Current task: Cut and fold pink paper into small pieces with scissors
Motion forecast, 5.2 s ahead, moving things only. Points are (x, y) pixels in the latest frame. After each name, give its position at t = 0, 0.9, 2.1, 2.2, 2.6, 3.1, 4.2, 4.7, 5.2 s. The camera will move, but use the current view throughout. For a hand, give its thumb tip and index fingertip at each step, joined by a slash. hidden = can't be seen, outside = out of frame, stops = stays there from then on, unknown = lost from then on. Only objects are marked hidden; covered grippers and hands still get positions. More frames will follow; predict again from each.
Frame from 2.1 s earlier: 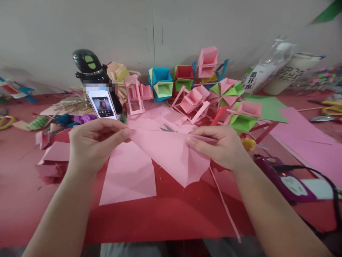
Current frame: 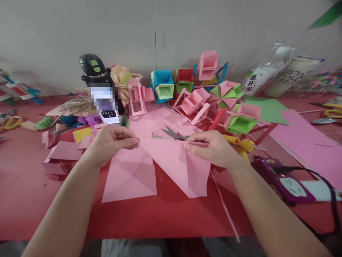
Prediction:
folded pink paper sheet: (177, 161) (174, 158) (167, 158) (168, 158) (168, 158) (168, 158) (165, 157) stops
left hand: (140, 141)/(137, 140) (146, 132)/(142, 128) (157, 136)/(151, 129) (157, 136)/(151, 129) (157, 137)/(151, 129) (158, 137)/(152, 130) (137, 125)/(134, 128) (146, 126)/(144, 131) (145, 127)/(143, 132)
right hand: (184, 146)/(184, 149) (179, 144)/(178, 149) (174, 144)/(174, 149) (174, 144)/(174, 150) (173, 143)/(176, 151) (173, 143)/(175, 150) (172, 144)/(173, 151) (174, 142)/(174, 148) (175, 141)/(174, 147)

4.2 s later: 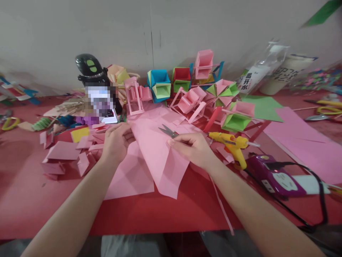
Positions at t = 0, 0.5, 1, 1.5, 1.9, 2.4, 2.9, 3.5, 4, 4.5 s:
folded pink paper sheet: (161, 155) (162, 154) (162, 153) (165, 145) (164, 143) (170, 136) (167, 133) (158, 137) (160, 172) (155, 149)
left hand: (134, 124)/(131, 127) (142, 125)/(141, 130) (142, 126)/(140, 131) (155, 134)/(155, 136) (155, 137)/(155, 136) (162, 139)/(157, 147) (154, 137)/(153, 145) (140, 133)/(141, 137) (148, 150)/(155, 154) (132, 135)/(138, 138)
right hand: (168, 142)/(170, 149) (170, 140)/(171, 146) (171, 139)/(170, 145) (176, 133)/(175, 139) (177, 132)/(175, 136) (185, 126)/(182, 132) (185, 126)/(182, 131) (179, 133)/(180, 133) (161, 151)/(162, 155) (177, 142)/(179, 149)

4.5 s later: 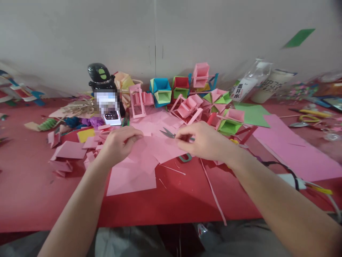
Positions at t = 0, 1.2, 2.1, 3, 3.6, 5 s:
folded pink paper sheet: (159, 148) (159, 180) (170, 165) (169, 151) (167, 166) (157, 156)
left hand: (139, 136)/(143, 139) (169, 155)/(174, 156) (154, 151)/(152, 154) (154, 137)/(153, 140) (157, 143)/(156, 148) (144, 136)/(144, 137)
right hand: (179, 143)/(180, 149) (179, 155)/(180, 159) (189, 146)/(188, 150) (196, 137)/(193, 139) (195, 151)/(193, 153) (193, 148)/(195, 153)

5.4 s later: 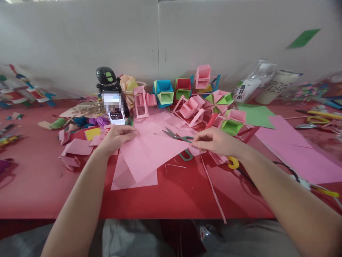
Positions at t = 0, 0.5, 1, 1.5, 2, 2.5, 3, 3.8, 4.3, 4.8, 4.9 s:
folded pink paper sheet: (152, 153) (165, 139) (173, 146) (168, 134) (163, 133) (160, 150) (160, 147) (160, 157) (168, 168) (170, 178) (170, 178)
left hand: (138, 134)/(137, 134) (148, 131)/(146, 133) (162, 143)/(159, 143) (165, 148)/(162, 141) (126, 121)/(147, 124) (155, 147)/(152, 143) (156, 143)/(154, 143) (148, 151)/(156, 147) (159, 163)/(153, 158) (168, 152)/(168, 147) (168, 151)/(168, 148)
right hand: (194, 145)/(195, 149) (184, 139)/(181, 139) (179, 143)/(180, 133) (184, 132)/(185, 127) (182, 145)/(181, 142) (180, 149)/(178, 139) (177, 142)/(179, 145) (186, 139)/(181, 138) (176, 146)/(174, 136) (169, 151)/(164, 140) (169, 151)/(163, 140)

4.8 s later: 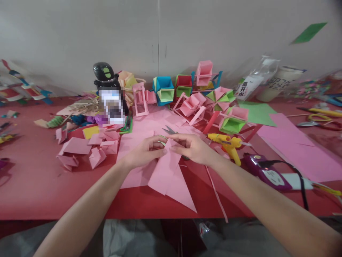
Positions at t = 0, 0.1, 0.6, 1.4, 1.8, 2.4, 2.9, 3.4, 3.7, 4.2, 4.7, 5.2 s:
folded pink paper sheet: (171, 177) (171, 177) (173, 175) (173, 131) (167, 138) (165, 136) (163, 135) (166, 139) (168, 138) (175, 136) (163, 125) (162, 120)
left hand: (168, 151)/(169, 145) (168, 150)/(169, 146) (165, 145)/(164, 140) (154, 135)/(157, 135) (159, 133)/(157, 128) (155, 134)/(154, 125) (155, 133)/(153, 126) (157, 135)/(156, 128) (156, 137)/(156, 129) (153, 131)/(166, 135) (153, 130)/(155, 130) (162, 142)/(169, 130)
right hand: (170, 149)/(165, 139) (169, 149)/(164, 138) (174, 142)/(167, 133) (172, 139)/(176, 143) (167, 142)/(172, 145) (165, 126)/(167, 133) (172, 125)/(182, 138) (165, 136)/(166, 137) (165, 138)/(165, 136) (179, 135)/(181, 134) (170, 128)/(176, 126) (161, 138)/(162, 124)

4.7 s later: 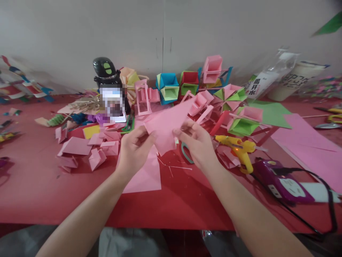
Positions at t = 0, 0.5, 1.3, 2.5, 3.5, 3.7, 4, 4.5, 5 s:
folded pink paper sheet: (167, 126) (166, 121) (173, 161) (172, 158) stops
left hand: (156, 132)/(158, 132) (166, 146)/(174, 133) (159, 140)/(159, 134) (161, 149)/(161, 151) (163, 151)/(162, 151) (163, 151)/(162, 151) (163, 152)/(162, 150) (163, 151)/(162, 151) (161, 148)/(160, 152)
right hand: (175, 130)/(181, 128) (166, 142)/(166, 126) (171, 145)/(172, 147) (166, 148)/(168, 145) (166, 147)/(168, 145) (166, 146)/(168, 145) (166, 147)/(169, 145) (165, 146)/(170, 146) (166, 141)/(172, 147)

